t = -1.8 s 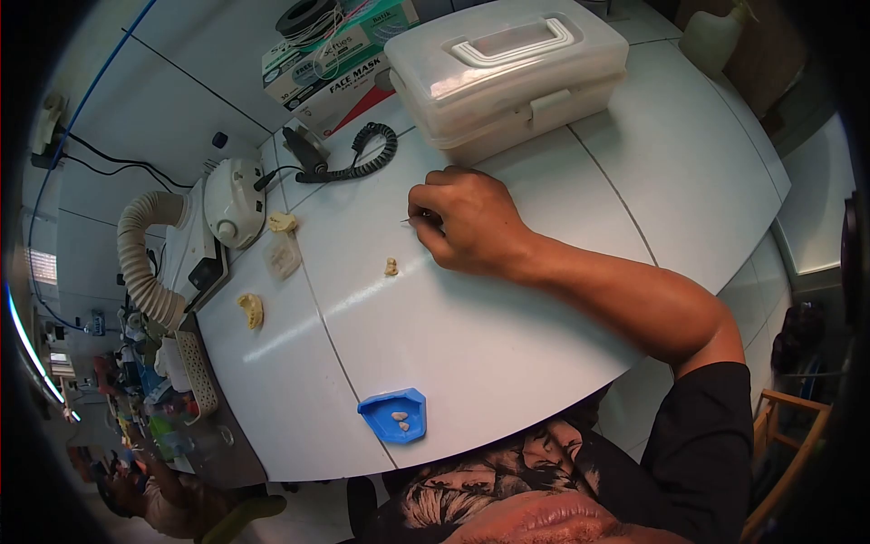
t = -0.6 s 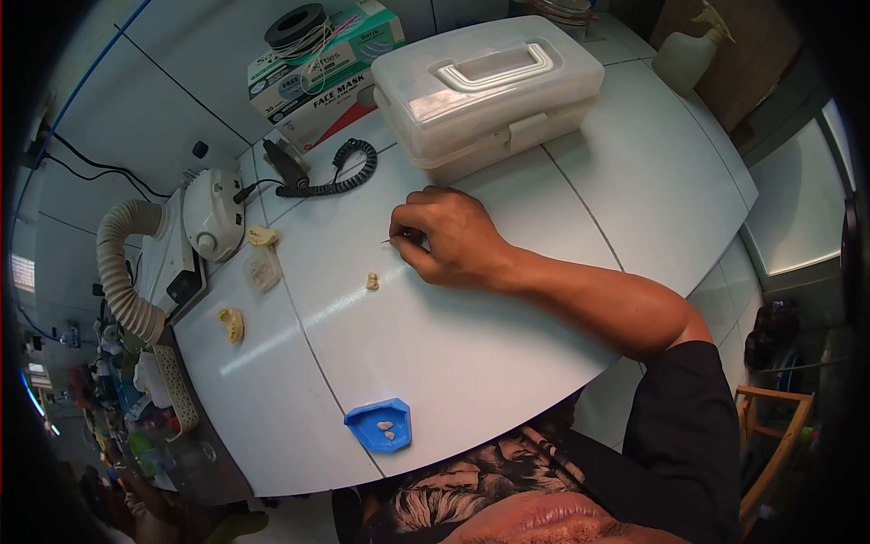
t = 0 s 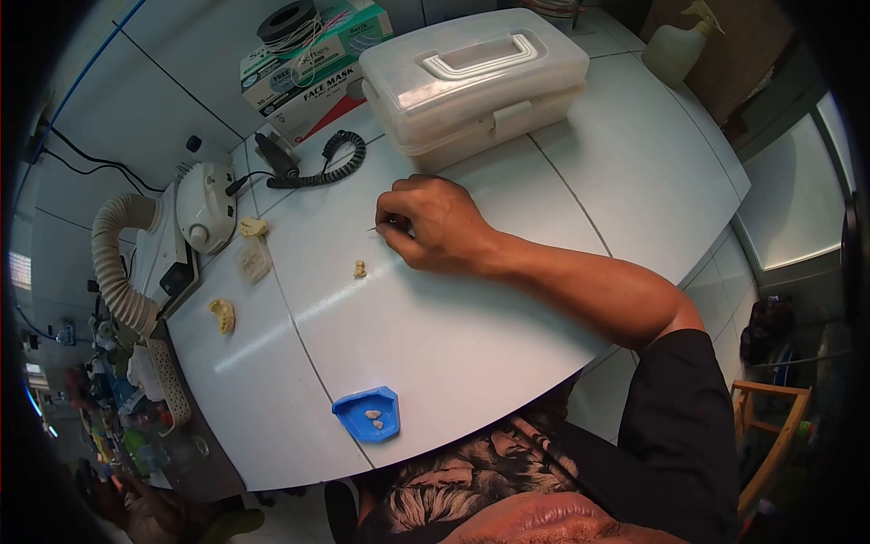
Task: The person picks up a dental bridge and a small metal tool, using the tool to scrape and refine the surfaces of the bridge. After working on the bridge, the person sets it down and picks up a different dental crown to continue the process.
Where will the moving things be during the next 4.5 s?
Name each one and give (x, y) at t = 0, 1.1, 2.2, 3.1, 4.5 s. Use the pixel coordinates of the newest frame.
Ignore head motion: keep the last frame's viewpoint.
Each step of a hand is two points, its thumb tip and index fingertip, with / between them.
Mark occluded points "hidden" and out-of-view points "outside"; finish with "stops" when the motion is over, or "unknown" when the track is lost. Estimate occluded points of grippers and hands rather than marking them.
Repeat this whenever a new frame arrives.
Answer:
thin metal scraping tool: (379, 227) (379, 215) (373, 257) stops
left hand: (369, 464)/(365, 457) (358, 278)/(358, 259) (362, 277)/(359, 264) (361, 278)/(359, 263) (363, 286)/(358, 272)
right hand: (388, 227)/(391, 226) (387, 222)/(391, 213) (391, 264)/(384, 255) (390, 260)/(384, 254) (392, 267)/(390, 260)

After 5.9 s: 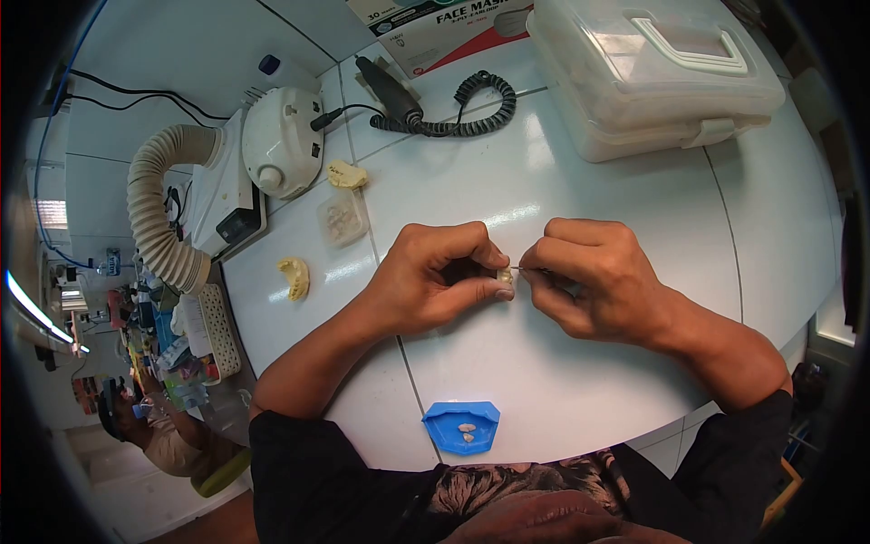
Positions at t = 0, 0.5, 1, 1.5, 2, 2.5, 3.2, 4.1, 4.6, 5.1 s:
small ivory dental bridge: (504, 276) (505, 278) (498, 256) (490, 241) (486, 231) (501, 254) (507, 267) stops
thin metal scraping tool: (521, 269) (520, 271) (528, 263) (527, 259) (526, 250) (521, 251) (520, 260) stops
left hand: (499, 293)/(490, 273) (500, 292)/(489, 273) (491, 273)/(486, 251) (481, 246)/(487, 226) (484, 248)/(486, 215) (492, 267)/(498, 238) (502, 281)/(503, 258) (504, 285)/(501, 264) stops
right hand: (542, 280)/(543, 275) (543, 278)/(547, 275) (552, 271)/(554, 268) (550, 269)/(552, 266) (549, 261)/(547, 255) (543, 262)/(543, 257) (542, 270)/(547, 268) stops

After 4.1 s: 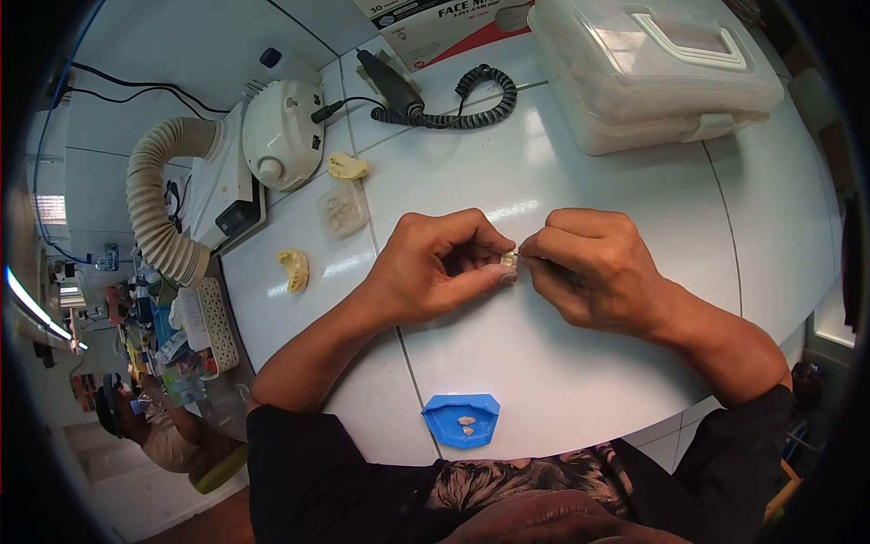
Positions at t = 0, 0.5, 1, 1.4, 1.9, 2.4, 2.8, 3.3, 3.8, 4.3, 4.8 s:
thin metal scraping tool: (521, 254) (522, 256) (523, 256) (526, 264) (525, 265) (525, 264) (524, 264) (523, 266) (521, 267) (521, 265) (519, 231)
left hand: (505, 276)/(501, 255) (503, 275)/(501, 256) (502, 274)/(498, 255) (499, 273)/(492, 254) (497, 280)/(491, 259) (496, 279)/(490, 260) (493, 280)/(488, 262) (491, 280)/(487, 263) (490, 280)/(485, 264) (491, 279)/(479, 265) (491, 263)/(492, 234)
right hand: (544, 266)/(551, 263) (543, 267)/(548, 264) (543, 268)/(549, 264) (548, 269)/(556, 266) (545, 275)/(552, 270) (544, 272)/(549, 268) (548, 271)/(550, 269) (549, 272)/(549, 269) (548, 272)/(547, 268) (549, 272)/(547, 268) (541, 239)/(543, 240)

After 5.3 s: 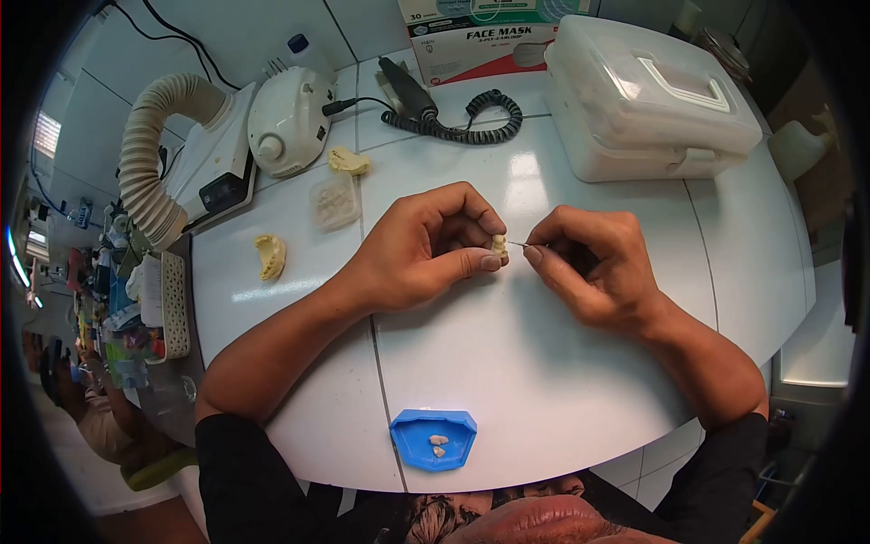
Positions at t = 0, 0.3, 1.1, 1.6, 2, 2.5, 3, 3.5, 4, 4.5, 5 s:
left hand: (492, 262)/(496, 234) (494, 269)/(495, 242) (494, 274)/(497, 249) (494, 275)/(497, 249) (495, 278)/(499, 255) (496, 274)/(500, 251) (493, 277)/(502, 254) (491, 270)/(500, 241) (488, 249)/(502, 232) (492, 259)/(509, 235) (492, 264)/(512, 237)

